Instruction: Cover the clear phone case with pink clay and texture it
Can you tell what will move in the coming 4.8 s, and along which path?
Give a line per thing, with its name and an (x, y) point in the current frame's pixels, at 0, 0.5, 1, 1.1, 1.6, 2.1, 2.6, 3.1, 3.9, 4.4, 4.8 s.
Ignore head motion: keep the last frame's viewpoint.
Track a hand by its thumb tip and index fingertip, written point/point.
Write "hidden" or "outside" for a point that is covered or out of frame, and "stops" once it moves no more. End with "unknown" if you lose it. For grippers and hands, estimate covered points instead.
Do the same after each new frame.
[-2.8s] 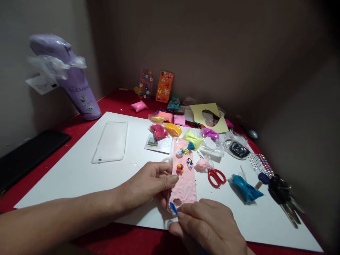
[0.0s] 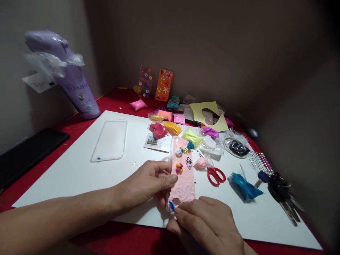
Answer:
blue plastic sculpting tool: (173, 207) (172, 209) (171, 210) (171, 210) (170, 210) (169, 211) (169, 211) (169, 212) (168, 212) (171, 209) (181, 210)
left hand: (182, 177)/(177, 186) (182, 179)/(178, 187) (183, 180)/(181, 188) (183, 180)/(180, 188) (186, 183)/(179, 190) (186, 183)/(180, 191) (189, 182)/(180, 191) (187, 183)/(182, 191) (188, 183)/(181, 191) (183, 179)/(179, 188) (181, 171)/(175, 181)
right hand: (173, 219)/(176, 217) (170, 222)/(174, 218) (169, 224)/(172, 218) (169, 224)/(172, 219) (168, 224)/(172, 220) (166, 226)/(169, 219) (166, 226)/(169, 220) (169, 223)/(168, 222) (169, 224)/(166, 221) (169, 223)/(171, 220) (179, 224)/(181, 220)

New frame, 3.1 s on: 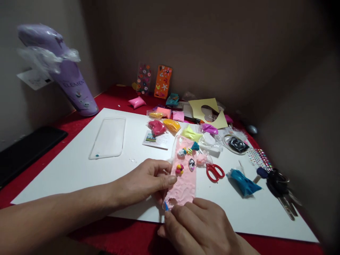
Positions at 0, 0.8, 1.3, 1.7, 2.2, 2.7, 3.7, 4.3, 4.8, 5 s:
pink clay-covered phone case: (184, 174) (184, 174) (182, 171) (180, 165) (177, 156) stops
blue plastic sculpting tool: (167, 208) (167, 207) (169, 204) (178, 205) (205, 223) (212, 219) (205, 223) (207, 216) (200, 217) (203, 216)
left hand: (184, 179)/(180, 187) (185, 179)/(179, 187) (181, 174)/(177, 184) (179, 167)/(173, 177) (172, 158)/(177, 160) (173, 158)/(178, 159) (174, 158)/(172, 169) (176, 160)/(174, 169) stops
right hand: (167, 218)/(166, 217) (167, 219)/(164, 216) (167, 218)/(168, 215) (176, 218)/(178, 214) (191, 209)/(192, 213) (189, 201)/(185, 197) (187, 204)/(176, 191) (189, 201)/(183, 199) (188, 202)/(178, 200) (190, 200)/(179, 196)

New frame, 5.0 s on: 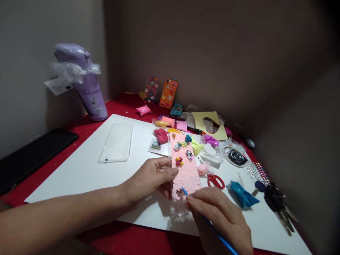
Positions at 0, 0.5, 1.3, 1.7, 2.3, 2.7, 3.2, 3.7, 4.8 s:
pink clay-covered phone case: (185, 166) (185, 166) (185, 166) (187, 166) (192, 163) (208, 160) stops
blue plastic sculpting tool: (209, 222) (206, 227) (204, 228) (218, 222) (235, 191) (238, 224) (231, 207) (230, 205) (227, 206)
left hand: (183, 169)/(181, 177) (182, 168)/(180, 175) (183, 168)/(182, 176) (183, 171)/(176, 178) (191, 168)/(188, 172) (210, 163)/(202, 168) (203, 159)/(198, 164) (203, 160)/(199, 166) (203, 159)/(196, 166)
right hand: (196, 207)/(187, 202) (193, 211)/(186, 206) (192, 211)/(184, 206) (198, 205)/(193, 202) (215, 184)/(216, 181) (215, 202)/(218, 210) (221, 194)/(215, 191) (215, 191)/(214, 194) (217, 193)/(212, 196)

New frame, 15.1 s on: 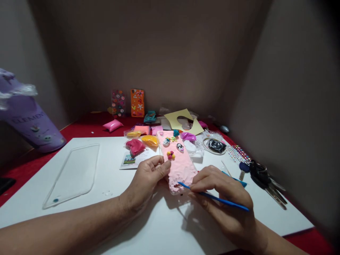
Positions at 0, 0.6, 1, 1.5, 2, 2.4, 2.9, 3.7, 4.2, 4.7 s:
blue plastic sculpting tool: (212, 197) (208, 189) (210, 189) (209, 186) (210, 184) (212, 184) (212, 184) (208, 181) (208, 182) (209, 179)
right hand: (197, 193)/(194, 194) (193, 190)/(193, 193) (193, 189)/(196, 191) (193, 187)/(197, 192) (195, 186)/(197, 189) (195, 185)/(199, 189) (196, 185)/(200, 189) (193, 183)/(195, 186) (192, 185)/(194, 188) (193, 182)/(195, 183)

